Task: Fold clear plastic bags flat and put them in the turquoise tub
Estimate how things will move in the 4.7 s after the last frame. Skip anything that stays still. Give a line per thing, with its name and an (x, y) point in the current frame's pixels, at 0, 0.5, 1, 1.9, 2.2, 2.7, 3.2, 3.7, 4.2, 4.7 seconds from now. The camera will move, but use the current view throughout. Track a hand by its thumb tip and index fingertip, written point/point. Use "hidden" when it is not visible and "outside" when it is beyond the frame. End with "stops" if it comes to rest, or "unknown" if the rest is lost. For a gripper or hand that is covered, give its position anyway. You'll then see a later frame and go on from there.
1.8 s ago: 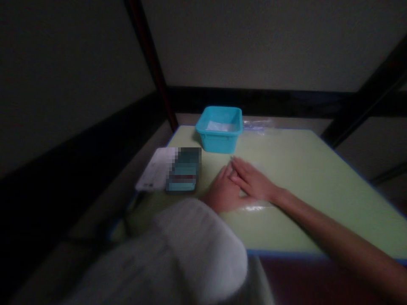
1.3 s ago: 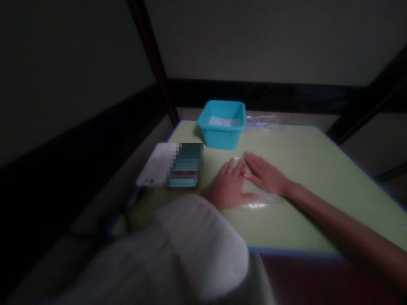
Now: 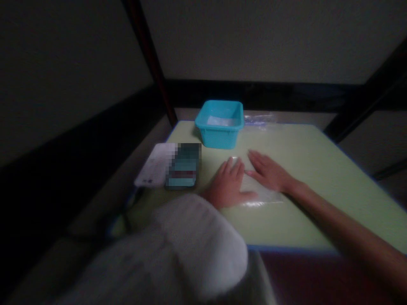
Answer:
left hand: (256, 196)/(244, 166) (257, 197)/(245, 166) (258, 197)/(245, 166) (250, 199)/(241, 166) (245, 201)/(238, 166) (243, 198)/(236, 164) (242, 208)/(241, 175) (235, 180)/(242, 172) (234, 180)/(238, 182) (234, 181)/(237, 183)
right hand: (247, 174)/(247, 156) (249, 172)/(251, 152) (246, 185)/(244, 161) (249, 183)/(250, 162) (249, 183)/(249, 161) (259, 172)/(253, 153) (258, 188)/(252, 163) (284, 192)/(273, 187) (288, 206)/(282, 207) (288, 204)/(283, 207)

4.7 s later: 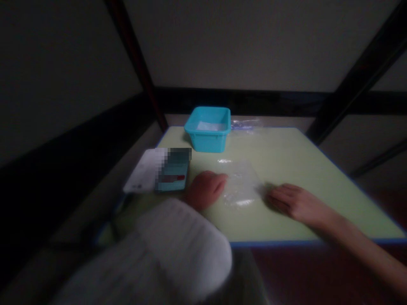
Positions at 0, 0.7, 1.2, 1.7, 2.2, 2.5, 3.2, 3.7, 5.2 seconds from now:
clear plastic bag: (239, 182) (240, 183) (239, 182) (239, 182) (237, 174) (235, 169) (235, 169) stops
left hand: (223, 182)/(226, 185) (224, 182)/(227, 185) (224, 182)/(227, 186) (221, 178)/(226, 174) (212, 173)/(219, 169) (209, 171)/(215, 164) (212, 178)/(215, 160) (213, 176)/(217, 161) (248, 209)/(255, 187)
right hand: (274, 202)/(270, 204) (281, 205)/(264, 202) (271, 197)/(261, 196) (267, 188)/(256, 187) (257, 174)/(261, 179) (253, 170)/(256, 164) (254, 168)/(252, 160) (254, 168)/(253, 160) (257, 178)/(260, 178)

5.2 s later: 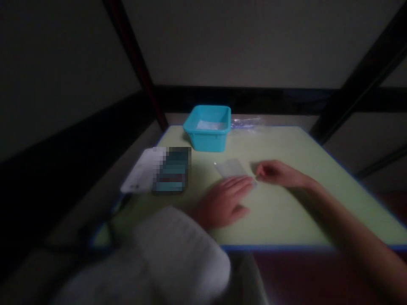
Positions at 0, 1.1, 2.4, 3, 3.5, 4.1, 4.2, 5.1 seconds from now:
right hand: (257, 180)/(261, 179) (256, 182)/(263, 181) (252, 181)/(263, 181) (242, 222)/(239, 183) unknown

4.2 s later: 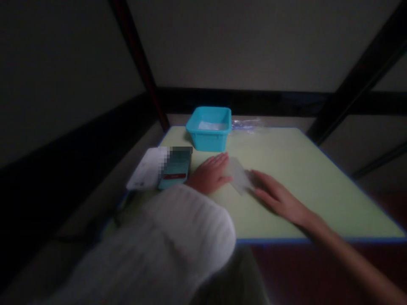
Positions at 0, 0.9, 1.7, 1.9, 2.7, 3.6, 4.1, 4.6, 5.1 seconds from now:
left hand: (231, 179)/(230, 160) (236, 219)/(238, 191) (239, 220)/(239, 192) (239, 221)/(239, 191) (236, 213)/(240, 196) (237, 222)/(243, 201) (233, 216)/(240, 191) (225, 220)/(233, 202) (224, 215)/(230, 199)
right hand: (256, 193)/(250, 172) (255, 193)/(255, 195) (253, 192)/(257, 196) (253, 192)/(256, 196) (259, 198)/(251, 196) (266, 221)/(252, 194) (271, 215)/(258, 197) (268, 216)/(258, 197) (261, 231)/(250, 207)

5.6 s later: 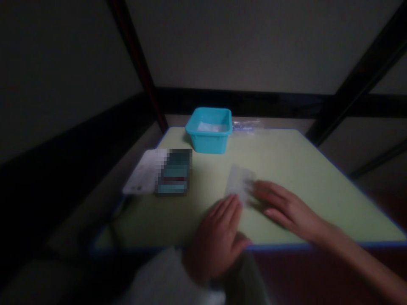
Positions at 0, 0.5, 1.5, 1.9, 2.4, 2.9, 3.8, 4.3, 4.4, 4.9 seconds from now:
clear plastic bag: (239, 184) (239, 181) (238, 187) (240, 184) (238, 185) (239, 185) (237, 189) (242, 196) stops
left hand: (250, 244)/(245, 206) (259, 253)/(250, 220) (251, 261)/(250, 212) (253, 258)/(250, 211) unknown
right hand: (264, 214)/(251, 192) (237, 231)/(217, 194) (239, 187)/(229, 166) (246, 166)/(239, 157) (257, 212)/(246, 208) (258, 212)/(248, 204) (256, 216)/(251, 213) (264, 217)/(253, 215) (263, 217)/(252, 214) (261, 229)/(252, 214)

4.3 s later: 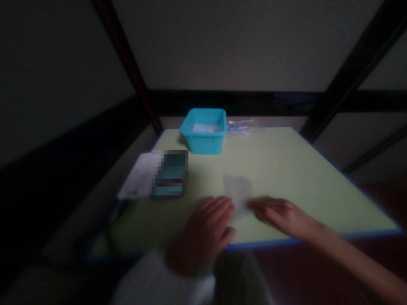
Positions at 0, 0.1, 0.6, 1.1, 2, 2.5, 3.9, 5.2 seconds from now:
clear plastic bag: (238, 195) (239, 195) (239, 196) (239, 203) (236, 193) stops
left hand: (230, 226)/(237, 208) (233, 226)/(239, 208) (230, 218)/(240, 211) (234, 230)/(244, 223) (224, 200)/(218, 175) (224, 196)/(218, 172) (233, 199)/(237, 182) (249, 220)/(238, 188)
right hand: (261, 215)/(250, 213) (260, 215)/(250, 212) (259, 227)/(249, 213) (259, 225)/(247, 220) (246, 193)/(249, 190) (248, 195)/(247, 181) (250, 191)/(248, 175) (238, 224)/(236, 185)

